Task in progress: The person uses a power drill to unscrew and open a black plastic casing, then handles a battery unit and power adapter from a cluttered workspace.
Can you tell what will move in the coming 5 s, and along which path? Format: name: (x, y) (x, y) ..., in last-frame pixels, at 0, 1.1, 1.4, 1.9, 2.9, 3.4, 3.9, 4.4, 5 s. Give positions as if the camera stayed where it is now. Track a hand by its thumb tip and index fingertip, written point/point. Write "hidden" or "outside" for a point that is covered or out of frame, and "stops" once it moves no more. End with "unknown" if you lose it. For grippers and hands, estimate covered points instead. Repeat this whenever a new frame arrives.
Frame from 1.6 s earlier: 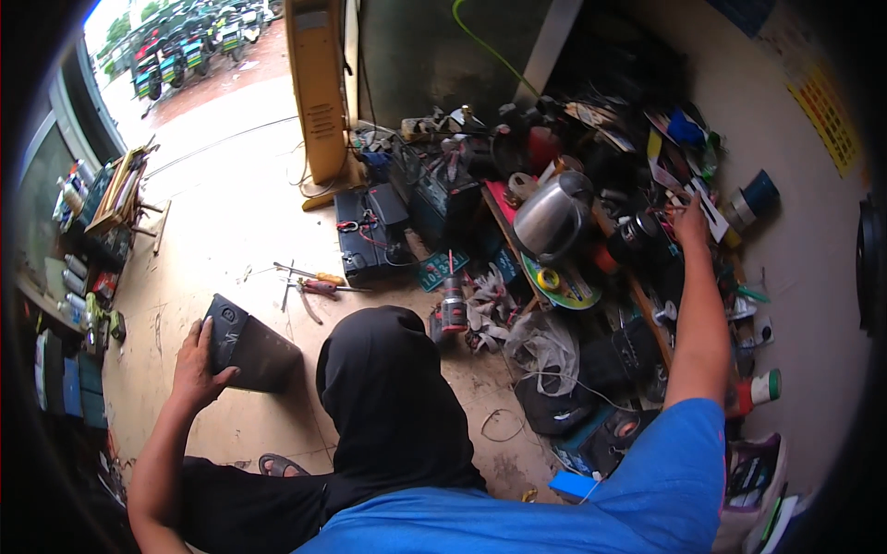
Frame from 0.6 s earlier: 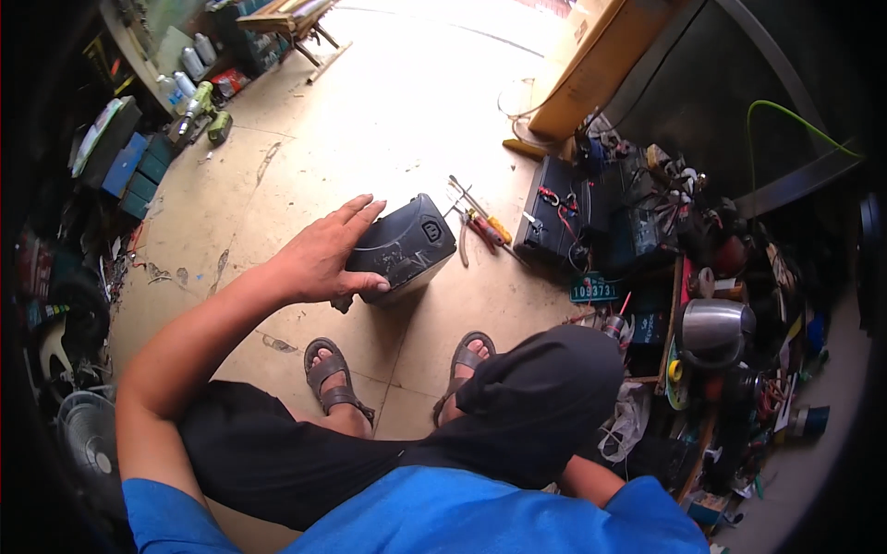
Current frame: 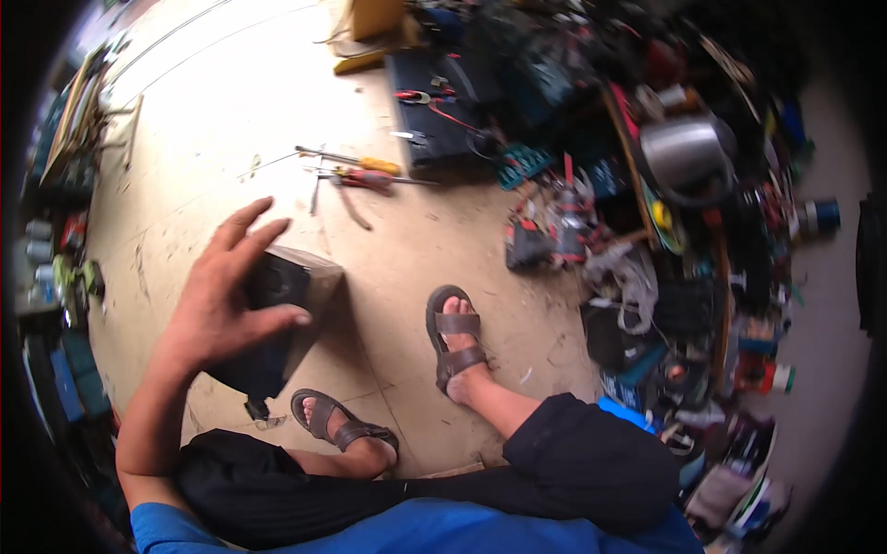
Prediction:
tall black battery pack: (281, 316) (295, 287) (301, 294) (297, 295) (302, 303) (297, 302) (301, 301) (300, 300) (294, 282)
small black adapter: hidden (647, 378) (647, 378) (652, 371) (709, 377) (729, 316) stops
thin white cable: (673, 350) (673, 350) (673, 350) (673, 350) (673, 350) (673, 350) (665, 338) (692, 371) (730, 511)
left hand: (297, 318)/(286, 221) (299, 237)/(262, 163) (289, 244)/(250, 172) (284, 225)/(255, 177) (286, 235)/(256, 189) (282, 232)/(251, 189) (285, 228)/(255, 186) (287, 227)/(256, 187) (286, 206)/(253, 158)
right hand: (445, 355)/(444, 347) (519, 429)/(520, 410) (519, 422)/(521, 408) (627, 344)/(637, 344) (685, 365)/(692, 362) (711, 312)/(720, 315) (659, 319)/(661, 316) (679, 350)/(680, 346) (718, 490)/(728, 486)

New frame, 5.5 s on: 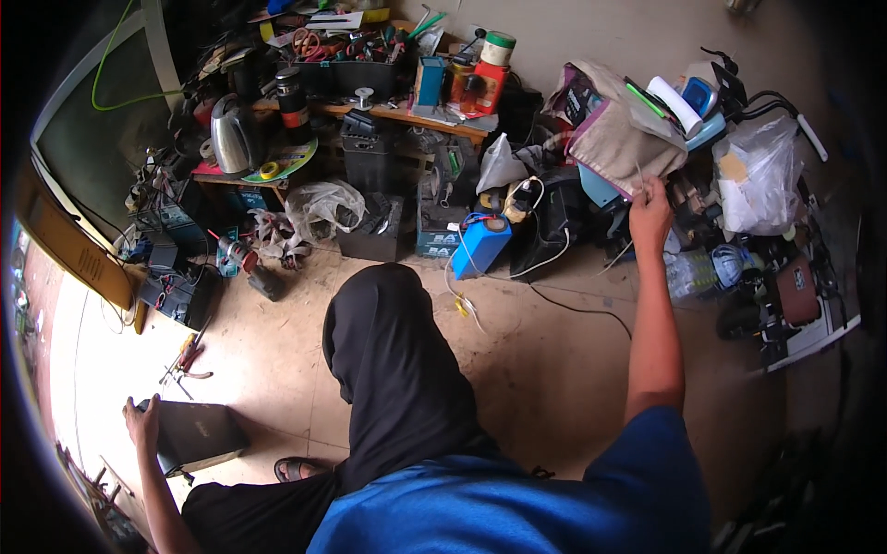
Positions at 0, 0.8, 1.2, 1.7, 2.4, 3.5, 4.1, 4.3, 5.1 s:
tall black battery pack: (198, 435) (191, 441) (197, 434) (200, 429) (182, 418) hidden (184, 405) (224, 377) (359, 267)
left hand: (154, 399)/(128, 397) (152, 402)/(125, 402) (153, 402)/(125, 401) (156, 406)/(124, 402) (183, 424)/(160, 372) (182, 401)/(156, 378) (192, 401)/(170, 378) (202, 378)/(194, 360) (385, 299)/(402, 241)
right hand: (641, 191)/(646, 179) (610, 348)/(612, 349) (583, 378)/(582, 379) (494, 360)/(494, 358) (485, 381)/(488, 385) (505, 383)/(504, 386) (490, 393)/(490, 396) (484, 391)/(483, 394) (415, 331)/(419, 306)

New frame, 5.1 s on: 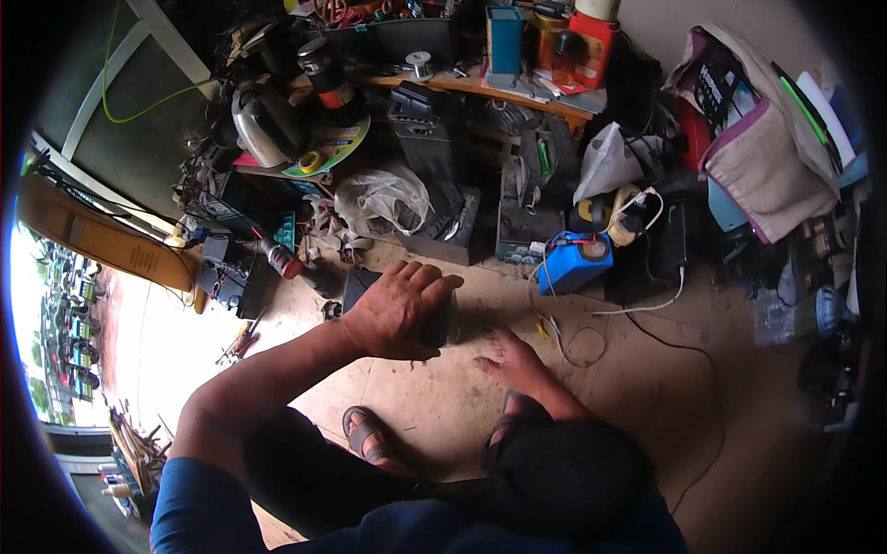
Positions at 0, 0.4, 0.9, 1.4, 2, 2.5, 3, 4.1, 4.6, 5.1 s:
black battery case with handle: (446, 226) (446, 226) (446, 226) (446, 226) (446, 226) (446, 226) (444, 222) (268, 234) (239, 405) (276, 477)
left hand: (430, 348)/(459, 278) (431, 365)/(444, 268) (366, 283)/(350, 255) (371, 263)/(375, 270) (426, 239)/(428, 229) (453, 231)/(444, 225) (444, 206)/(438, 212) (191, 202)/(180, 221) (234, 410)/(239, 416) (277, 473)/(283, 477)
right hand: (476, 362)/(488, 329) (438, 367)/(455, 281) (417, 352)/(430, 253) (424, 354)/(438, 272) (422, 355)/(426, 282) (424, 361)/(425, 289) (419, 363)/(417, 289) (423, 365)/(430, 295) (417, 343)/(428, 268) (428, 339)/(442, 257)

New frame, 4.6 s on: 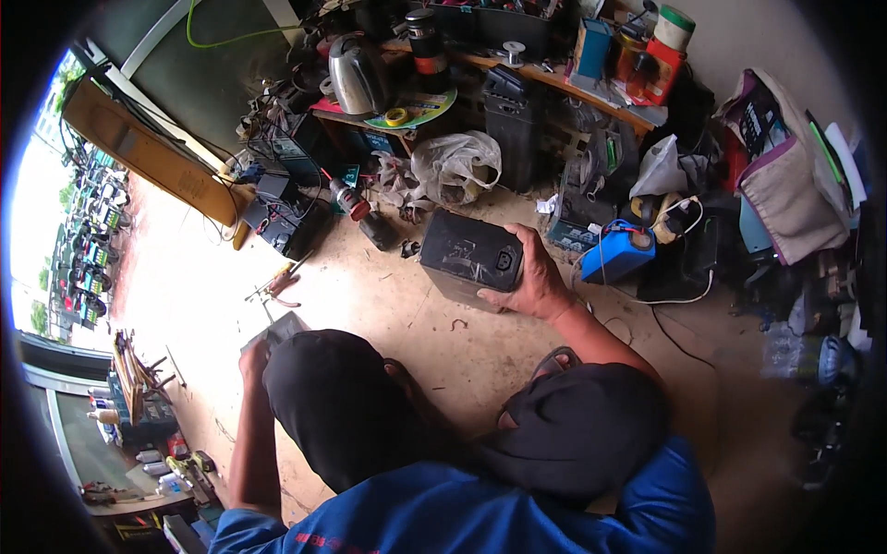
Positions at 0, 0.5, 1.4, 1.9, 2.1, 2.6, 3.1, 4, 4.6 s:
tall black battery pack: (471, 258) (492, 258) (486, 262) (498, 255) (487, 260) (526, 212) (557, 180) (549, 164) (544, 163)
black battery case with handle: (274, 337) (288, 417) hidden hidden hidden hidden hidden hidden (303, 418)
left hand: (266, 341)/(269, 349) (293, 414)/(298, 419) (464, 204)/(443, 198) (476, 208)/(447, 211) (468, 217)/(444, 218) (506, 158)/(484, 162) (533, 120)/(513, 125) (536, 117)/(509, 126) (404, 220)/(412, 207)
right hand: (488, 293)/(514, 225) (497, 291)/(526, 219) (545, 232)/(551, 253) (516, 281)/(485, 276) (511, 282)/(486, 271) (541, 234)/(517, 225) (559, 213)/(541, 200) (534, 216)/(531, 218) (545, 223)/(543, 228)

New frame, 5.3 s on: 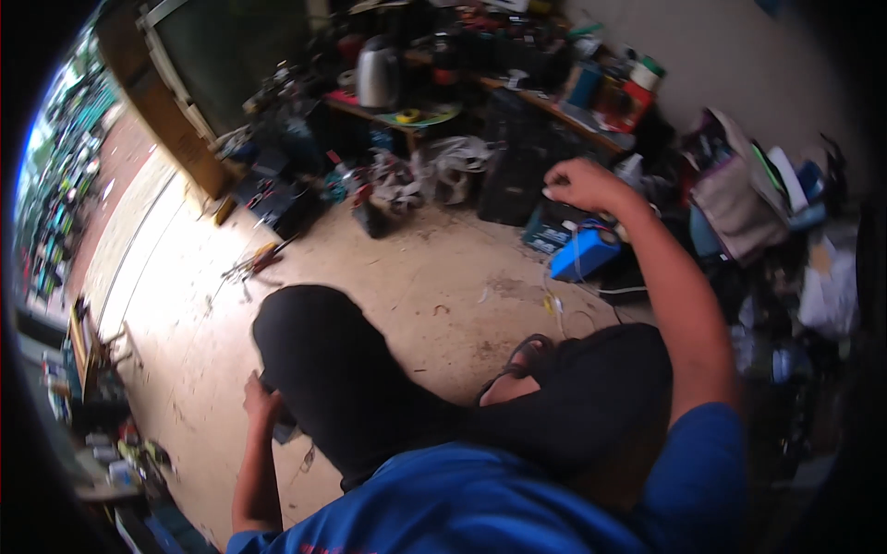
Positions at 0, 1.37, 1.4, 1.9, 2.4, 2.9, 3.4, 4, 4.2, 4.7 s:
black battery case with handle: (283, 420) hidden hidden hidden hidden hidden hidden (299, 377) (299, 377) hidden
long black power adapter with wrapped cord: hidden hidden hidden hidden hidden (712, 79) (680, 90) (492, 170) (490, 164) (497, 159)
left hand: (281, 385)/(257, 368) (507, 191)/(517, 151) (515, 186)/(526, 146) (536, 175)/(553, 136) (535, 173)/(553, 134) (536, 171)/(554, 132) (562, 119)/(556, 87) (481, 136)/(492, 146) (477, 133)/(489, 142) (467, 137)/(489, 150)
right hand: (546, 192)/(552, 186) (655, 171)/(656, 167) (655, 162)/(657, 159) (653, 119)/(654, 121) (648, 101)/(647, 115) (707, 78)/(720, 91) (695, 120)/(690, 93) (524, 169)/(508, 156) (531, 166)/(510, 151) (510, 176)/(491, 154)

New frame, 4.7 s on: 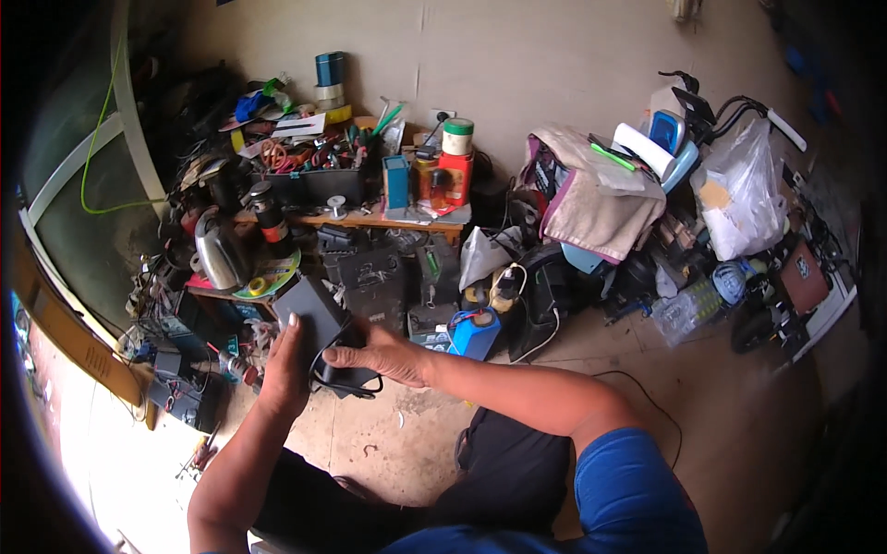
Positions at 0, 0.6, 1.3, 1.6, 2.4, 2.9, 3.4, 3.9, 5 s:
long black power adapter with wrapped cord: (324, 330) (379, 275) (353, 321) (354, 335) (310, 323) (374, 243) (387, 252) (385, 259) (388, 252)
left hand: (291, 318)/(321, 315) (324, 334)/(325, 316) (329, 362)/(355, 328) (305, 326)/(357, 327) (294, 314)/(313, 308) (362, 234)/(375, 239) (381, 242)/(385, 246) (381, 252)/(378, 257) (384, 245)/(385, 246)
right hand: (329, 359)/(319, 326) (377, 284)/(365, 281) (359, 347)/(362, 321) (354, 367)/(384, 339) (393, 332)/(398, 288) (491, 221)/(495, 212) (484, 157)/(495, 149) (469, 158)/(479, 152) (544, 71)/(573, 84)

